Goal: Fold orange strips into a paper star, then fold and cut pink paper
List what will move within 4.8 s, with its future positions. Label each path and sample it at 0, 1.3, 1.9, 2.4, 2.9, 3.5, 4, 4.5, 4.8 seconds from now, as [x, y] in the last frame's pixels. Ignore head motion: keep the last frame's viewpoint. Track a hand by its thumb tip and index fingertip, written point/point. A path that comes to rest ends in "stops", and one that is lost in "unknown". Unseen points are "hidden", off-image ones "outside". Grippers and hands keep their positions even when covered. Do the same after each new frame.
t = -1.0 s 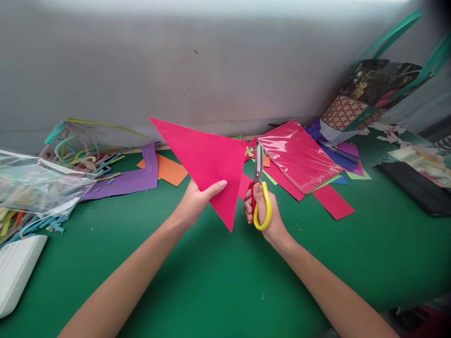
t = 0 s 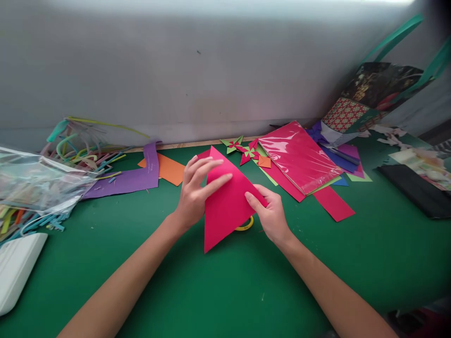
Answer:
square pink paper sheet: [227, 199] [233, 200] [267, 176] [261, 177] [250, 184] [238, 197] [252, 182] [251, 182] [239, 184]
scissors with yellow and red handles: [245, 224] [245, 224] [222, 209] [180, 220] [178, 216] [178, 216] [179, 224] [188, 206] [161, 208]
rectangular pink paper strip: [204, 156] [204, 156] [204, 156] [204, 156] [209, 166] [173, 173] [137, 181] stops
left hand: [224, 184]/[227, 173] [210, 169]/[206, 180] [240, 216]/[242, 209] [207, 202]/[212, 199] [213, 176]/[215, 160] unknown
right hand: [250, 191]/[240, 187] [255, 184]/[252, 189] [285, 170]/[287, 174] [278, 171]/[280, 175] [269, 176]/[269, 180] [254, 181]/[254, 184] [271, 175]/[272, 178] [269, 175]/[271, 178] [261, 179]/[262, 180]

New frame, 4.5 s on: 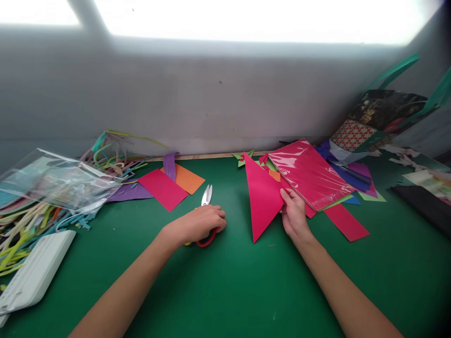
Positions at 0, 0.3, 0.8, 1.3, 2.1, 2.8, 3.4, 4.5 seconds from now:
square pink paper sheet: [262, 195] [251, 196] [235, 202] [239, 207] [238, 194] [245, 209] [247, 222] [256, 220]
scissors with yellow and red handles: [203, 214] [178, 215] [174, 212] stops
left hand: [210, 225]/[215, 235] [196, 207]/[205, 207] [227, 200]/[225, 202] [234, 209]/[232, 191] [220, 195]/[220, 188] [225, 198]/[225, 197] [225, 198]/[226, 198] [233, 224]/[238, 226]
right hand: [281, 189]/[281, 192] [272, 192]/[273, 193] [253, 205]/[254, 201] [255, 204]/[257, 191] [262, 201]/[265, 185] [268, 196]/[268, 197] [265, 198]/[271, 206] [272, 193]/[269, 196]

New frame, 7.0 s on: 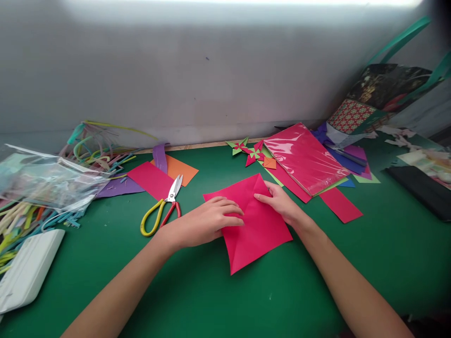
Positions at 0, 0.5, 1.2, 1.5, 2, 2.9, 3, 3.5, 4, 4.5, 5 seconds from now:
square pink paper sheet: [248, 222] [240, 216] [239, 219] [239, 220] [241, 218] [242, 226] [241, 226] [240, 220] [245, 224] stops
left hand: [227, 226]/[244, 229] [223, 223]/[242, 222] [234, 253]/[234, 255] [233, 261]/[236, 264] [243, 254]/[238, 256] [238, 203]/[236, 205] [238, 202]/[236, 203] [234, 200]/[232, 196] [243, 203]/[244, 203] [243, 197]/[245, 201] [242, 198]/[246, 203]
right hand: [254, 192]/[250, 183] [242, 214]/[235, 191] unknown

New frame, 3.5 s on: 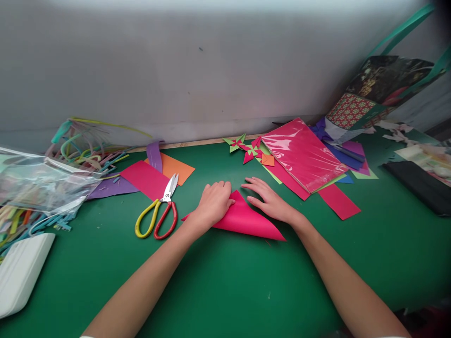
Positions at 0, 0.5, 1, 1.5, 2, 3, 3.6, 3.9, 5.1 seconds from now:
square pink paper sheet: [238, 219] [243, 223] [244, 226] [244, 226] [244, 227] [244, 227] [245, 225] [245, 224] [244, 216]
left hand: [232, 199]/[230, 195] [240, 202]/[241, 202] [240, 196]/[243, 200] [240, 197]/[244, 202] [241, 198]/[244, 202] [241, 198]/[243, 202] [241, 199]/[241, 204] [239, 198]/[240, 205] [209, 216]/[231, 206]
right hand: [248, 199]/[241, 187] [247, 199]/[243, 201] [245, 199]/[244, 206] [246, 198]/[246, 207] [245, 199]/[245, 208] [246, 199]/[245, 210] [247, 197]/[246, 207] [247, 196]/[247, 206] [264, 180]/[267, 180]

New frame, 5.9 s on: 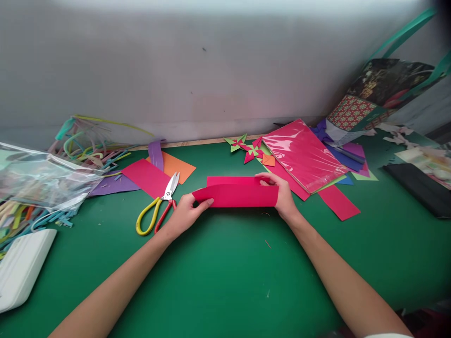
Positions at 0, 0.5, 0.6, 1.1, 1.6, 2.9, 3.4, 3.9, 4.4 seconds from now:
square pink paper sheet: [237, 192] [235, 193] [235, 193] [229, 197] [231, 203] stops
left hand: [213, 200]/[216, 197] [210, 194]/[210, 189] [210, 193]/[211, 185] [208, 194]/[205, 190] [207, 194]/[209, 184] [203, 192]/[204, 188] stops
right hand: [259, 183]/[256, 177] [260, 181]/[256, 175] [260, 182]/[256, 175] [266, 177]/[254, 170] [251, 190]/[248, 186] [253, 188]/[250, 183] stops

